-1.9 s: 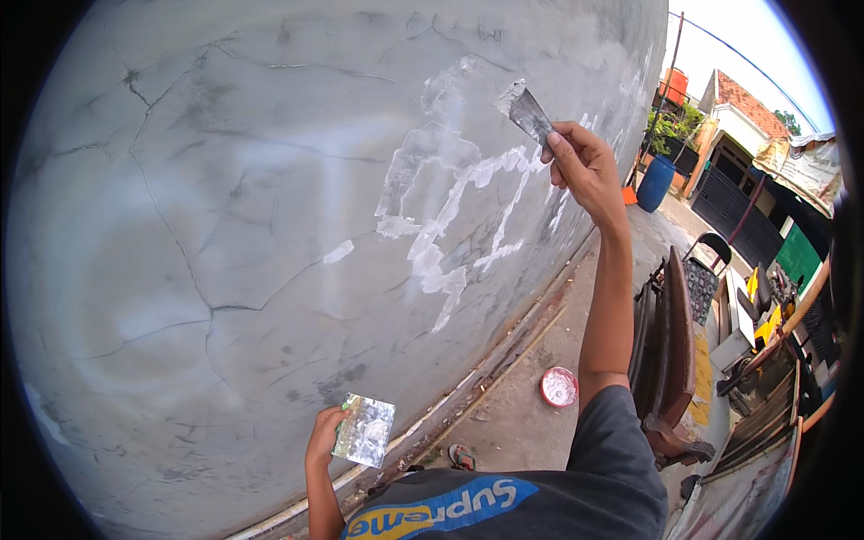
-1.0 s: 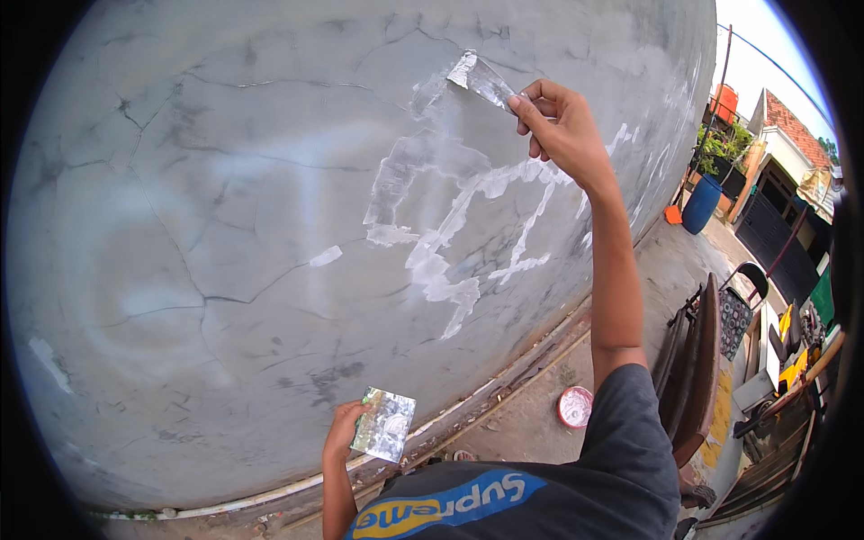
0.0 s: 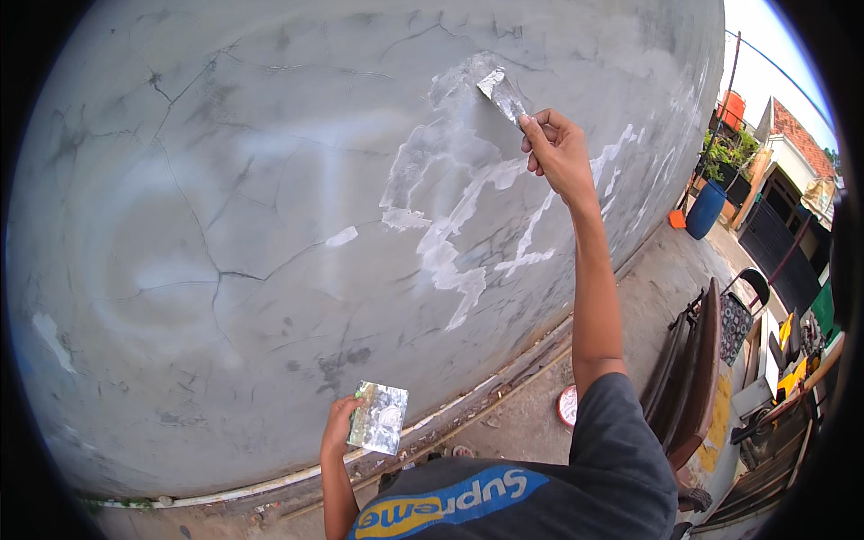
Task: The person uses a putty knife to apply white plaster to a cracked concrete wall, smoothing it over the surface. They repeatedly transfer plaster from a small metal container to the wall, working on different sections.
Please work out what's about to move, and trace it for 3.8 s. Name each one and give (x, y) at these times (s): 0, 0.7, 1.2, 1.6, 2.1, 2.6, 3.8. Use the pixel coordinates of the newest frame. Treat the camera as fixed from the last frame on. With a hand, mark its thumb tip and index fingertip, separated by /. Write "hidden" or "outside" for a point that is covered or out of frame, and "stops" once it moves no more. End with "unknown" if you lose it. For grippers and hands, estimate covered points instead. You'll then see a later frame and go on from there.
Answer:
metal putty knife: (513, 108) (516, 97) (503, 326) (472, 372) (504, 386) (471, 363) (489, 377)
plaster-smeared rectangular metal plate: (378, 417) (374, 414) (400, 391) (443, 383) (449, 380) (440, 374) (434, 399)
left hand: (359, 400)/(369, 401) (354, 396)/(362, 396) (377, 380)/(391, 376) (427, 369)/(440, 364) (429, 367)/(444, 361) (423, 365)/(433, 360) (418, 377)/(423, 384)
right hand: (521, 116)/(522, 132) (527, 106)/(531, 123) (513, 317)/(515, 339) (475, 365)/(489, 386) (509, 380)/(512, 395) (488, 382)/(475, 358) (511, 379)/(496, 374)

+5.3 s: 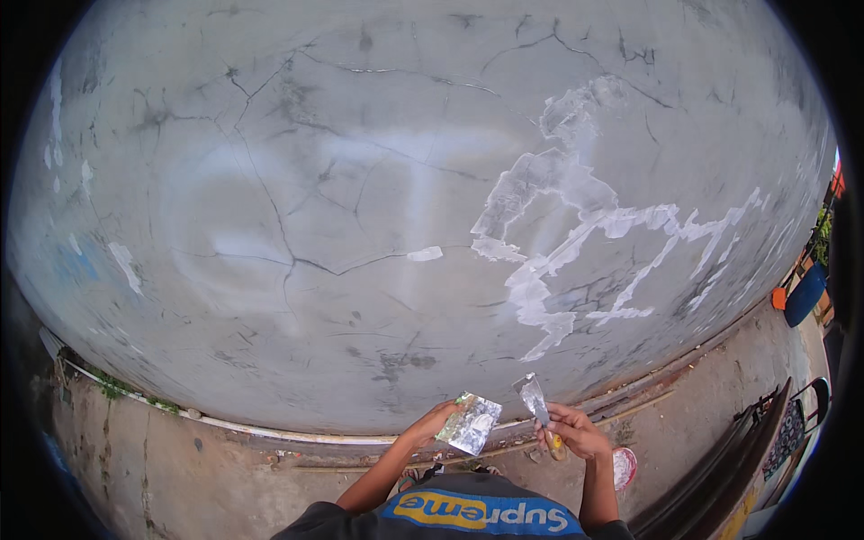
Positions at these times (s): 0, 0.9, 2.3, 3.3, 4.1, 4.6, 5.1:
metal putty knife: (539, 409) (362, 191) (322, 136) (319, 191) (368, 422) (377, 431) (389, 445)
plaster-smeared rectangular metal plate: (470, 423) (344, 417) (362, 422) (360, 430) (340, 414) (349, 418) (374, 428)
left hand: (461, 406)/(471, 407) (319, 403)/(336, 395) (340, 406)/(355, 398) (341, 411)/(358, 407) (315, 397)/(337, 394) (332, 398)/(347, 402) (362, 410)/(371, 412)
right hand: (548, 427)/(535, 406) (402, 247)/(358, 204) (383, 198)/(304, 157) (334, 252)/(313, 196) (405, 449)/(367, 428) (410, 441)/(387, 427) (407, 442)/(397, 435)

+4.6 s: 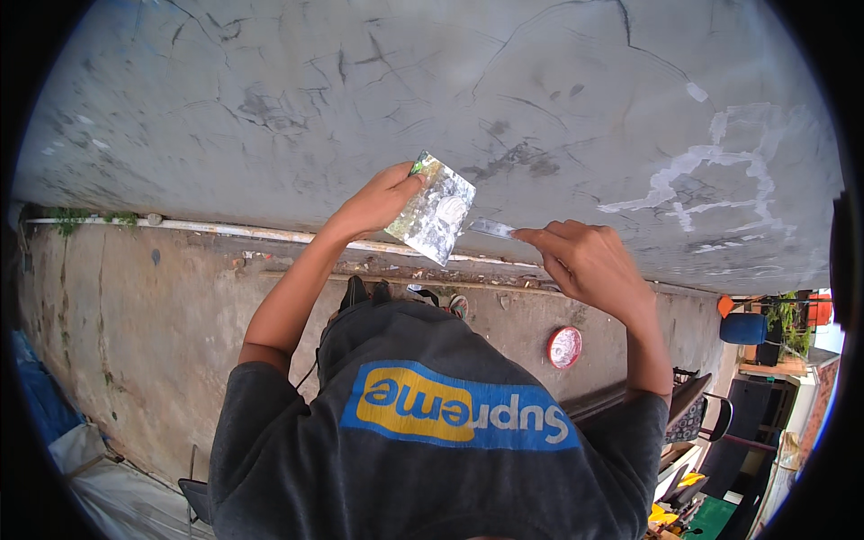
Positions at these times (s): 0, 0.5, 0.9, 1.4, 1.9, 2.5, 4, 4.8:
metal putty knife: (506, 232) (486, 252) (481, 238) (507, 240) outside (655, 31) (628, 35) (659, 57)
plaster-smeared rectangular metal plate: (432, 208) (432, 227) (432, 229) (428, 237) (419, 231) (423, 233) stops
left hand: (422, 177)/(429, 185) (428, 201)/(427, 206) (433, 208)/(428, 212) (422, 214)/(425, 218) (410, 207)/(415, 210) (416, 211)/(421, 215) stops
right hand: (551, 253)/(525, 228) (517, 253)/(497, 242) (501, 247)/(490, 235) (538, 237)/(512, 225) (709, 55)/(704, 6) (686, 101)/(663, 35) (645, 94)/(632, 34) (673, 124)/(663, 64)

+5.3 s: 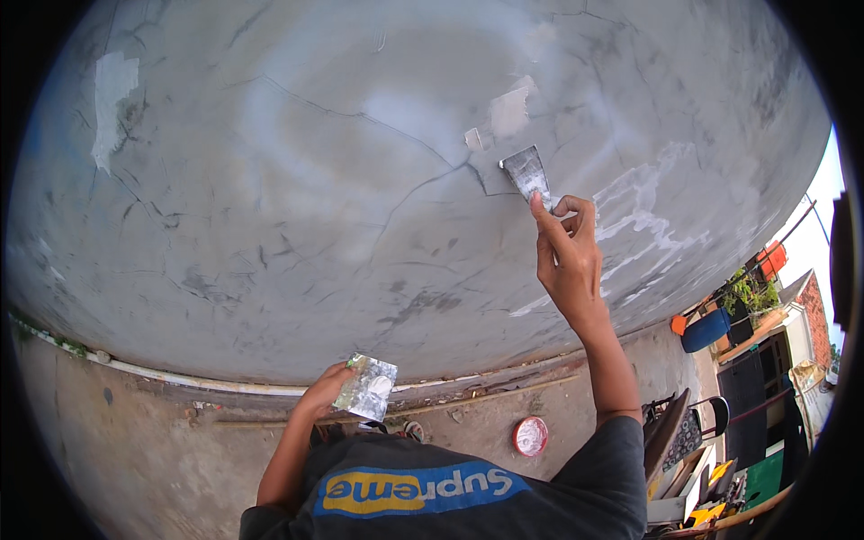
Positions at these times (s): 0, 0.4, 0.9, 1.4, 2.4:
metal putty knife: (535, 189) (517, 140) (491, 170) (497, 161) (472, 196)
right hand: (544, 232)/(533, 192) (539, 209)/(518, 157) (498, 226)/(485, 176) (500, 217)/(499, 161) (461, 239)/(467, 192)

